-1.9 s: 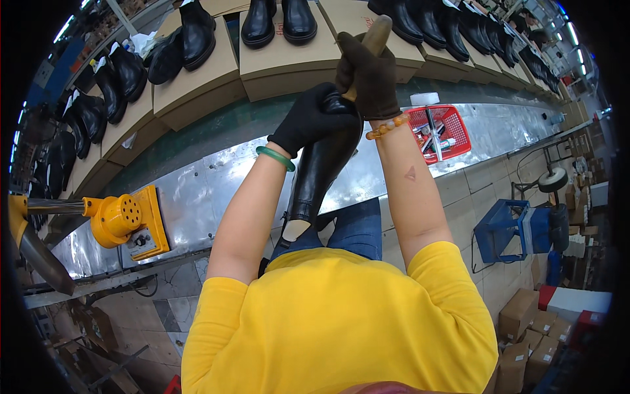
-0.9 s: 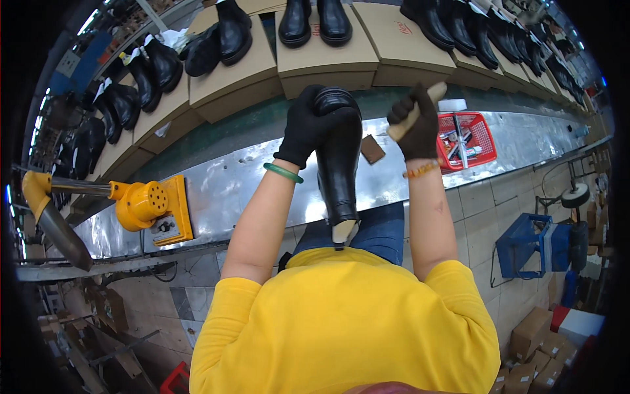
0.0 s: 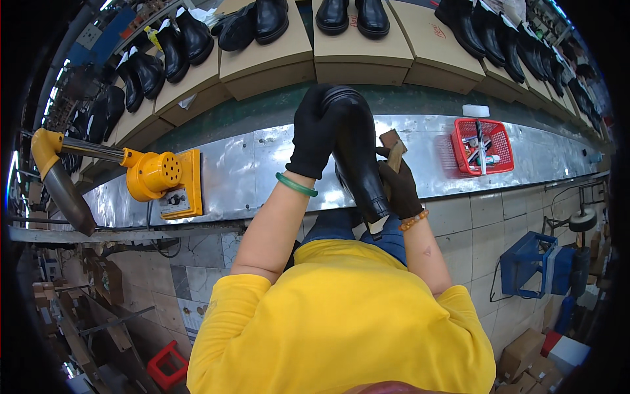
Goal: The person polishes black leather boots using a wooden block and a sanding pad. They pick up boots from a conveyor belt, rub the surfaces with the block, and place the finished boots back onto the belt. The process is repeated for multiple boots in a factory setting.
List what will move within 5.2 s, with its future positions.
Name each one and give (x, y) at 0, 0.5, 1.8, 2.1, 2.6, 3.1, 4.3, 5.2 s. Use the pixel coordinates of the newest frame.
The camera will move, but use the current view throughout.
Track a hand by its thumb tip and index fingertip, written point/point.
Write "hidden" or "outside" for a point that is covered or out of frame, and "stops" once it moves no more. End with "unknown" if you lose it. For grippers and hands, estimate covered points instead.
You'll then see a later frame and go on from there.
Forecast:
black leather ankle boot: (356, 153) (356, 145) (342, 180) (344, 179) (350, 182) (339, 171) (330, 165) (338, 162)
long wooden polishing block: (393, 165) (392, 173) (433, 109) (430, 103) (435, 109) (427, 120) hidden hidden
left hand: (345, 103)/(338, 90) (363, 99)/(351, 77) (387, 159)/(395, 123) (390, 161)/(402, 132) (391, 163)/(401, 134) (359, 128)/(350, 103) (347, 130)/(337, 97) (360, 131)/(361, 97)
right hand: (381, 165)/(376, 151) (389, 157)/(378, 153) (460, 79)/(426, 93) (423, 76)/(407, 101) (412, 93)/(404, 111) (413, 112)/(417, 118) (358, 105)/(356, 98) (373, 111)/(369, 91)

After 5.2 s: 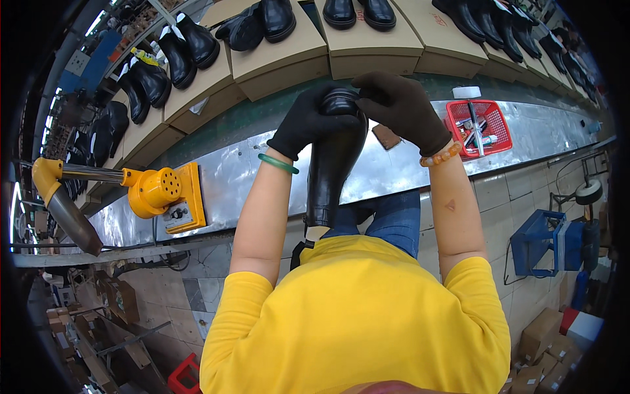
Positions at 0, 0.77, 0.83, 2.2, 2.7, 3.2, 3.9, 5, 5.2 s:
black leather ankle boot: (335, 158) (384, 107) (408, 80) (444, 9) stops
black leather ankle boot: (243, 30) (243, 30) (243, 30) (244, 20) (233, 17) (232, 54) (318, 150) (319, 157) (311, 159)
left hand: (353, 124)/(351, 91) (302, 150)/(297, 140) (292, 158)/(285, 146) (257, 41)/(235, 35) (218, 30)/(216, 23) (179, 114)/(188, 93) (244, 140)/(247, 122) (270, 113)/(270, 96) (240, 113)/(264, 96)
right hand: (364, 102)/(358, 84) (421, 84)/(426, 73) (449, 78)/(450, 70) (429, 66)/(425, 67) (431, 94)/(428, 93) (394, 88)/(381, 82) (357, 154)/(341, 145) (349, 203)/(342, 185) (341, 210)/(337, 187)

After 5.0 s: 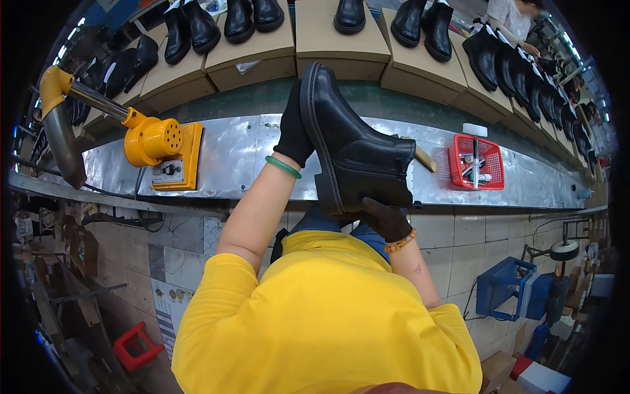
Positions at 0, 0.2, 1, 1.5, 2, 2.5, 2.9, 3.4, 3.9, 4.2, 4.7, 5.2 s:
black leather ankle boot: (356, 148) (351, 147) (323, 152) (317, 149) (225, 175) (153, 212) (143, 211) (138, 213) (127, 225) (129, 226) (136, 229) (136, 225)
left hand: (315, 94)/(318, 78) (288, 83)/(314, 76) (269, 102)/(289, 101) (283, 122)/(270, 111) (217, 166)/(205, 152) (143, 202)/(127, 207) (128, 201)/(123, 200) (123, 200)/(121, 201) (113, 207)/(117, 205) (111, 213)/(122, 209) (123, 213)/(114, 214) (112, 219)/(122, 209)
right hand: (363, 200)/(359, 183) (354, 206)/(354, 183) (347, 195)/(350, 174) (326, 203)/(323, 184) (282, 222)/(272, 181) (334, 170)/(340, 146) (336, 170)/(340, 149) (335, 170)/(338, 150) (333, 170)/(336, 151) stops

